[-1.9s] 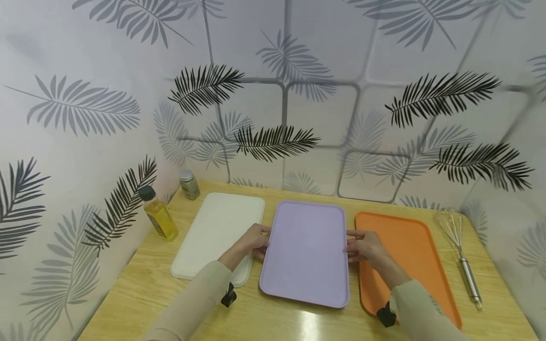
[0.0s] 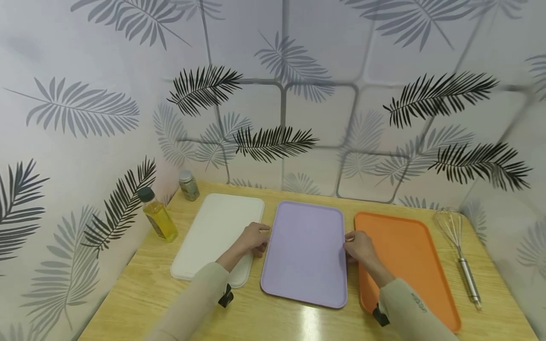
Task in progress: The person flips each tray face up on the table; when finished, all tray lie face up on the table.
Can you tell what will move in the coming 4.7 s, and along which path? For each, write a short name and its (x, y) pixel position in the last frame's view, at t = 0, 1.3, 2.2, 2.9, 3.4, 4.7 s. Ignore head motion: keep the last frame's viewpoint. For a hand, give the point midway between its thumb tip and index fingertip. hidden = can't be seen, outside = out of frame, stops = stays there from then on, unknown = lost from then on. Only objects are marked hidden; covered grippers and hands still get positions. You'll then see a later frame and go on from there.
left hand: (270, 227) (215, 222) (210, 225) (212, 224) (212, 225) (214, 220)
right hand: (342, 236) (294, 222) (260, 225) (252, 234) (250, 232) (258, 221)

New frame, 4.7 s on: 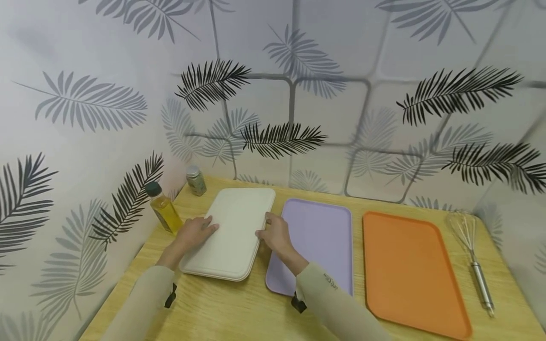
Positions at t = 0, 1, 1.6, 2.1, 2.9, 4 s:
white tray: (230, 231) (233, 229) (234, 227) (235, 226) (233, 223) (238, 219)
left hand: (220, 216) (217, 238) (214, 252) (214, 254) (216, 250) (230, 239)
right hand: (264, 218) (265, 212) (264, 210) (263, 207) (259, 197) (252, 183)

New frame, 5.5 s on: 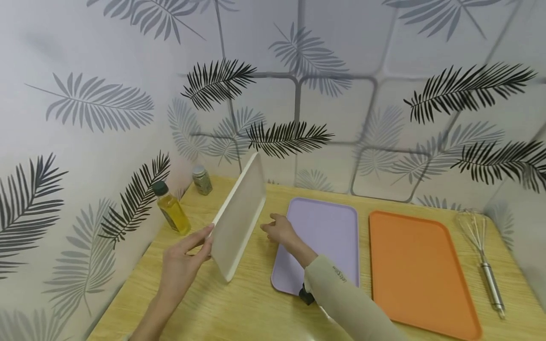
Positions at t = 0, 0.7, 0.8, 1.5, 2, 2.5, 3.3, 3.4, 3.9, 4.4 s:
white tray: (240, 217) (241, 222) (240, 223) (233, 222) (239, 223) (236, 231) (239, 236) (239, 234) stops
left hand: (220, 230) (211, 229) (208, 229) (195, 229) (201, 231) (205, 215) (213, 214) stops
right hand: (269, 215) (262, 230) (262, 231) (268, 229) (277, 226) (278, 231) (283, 228) (282, 226) (279, 220) (276, 223)

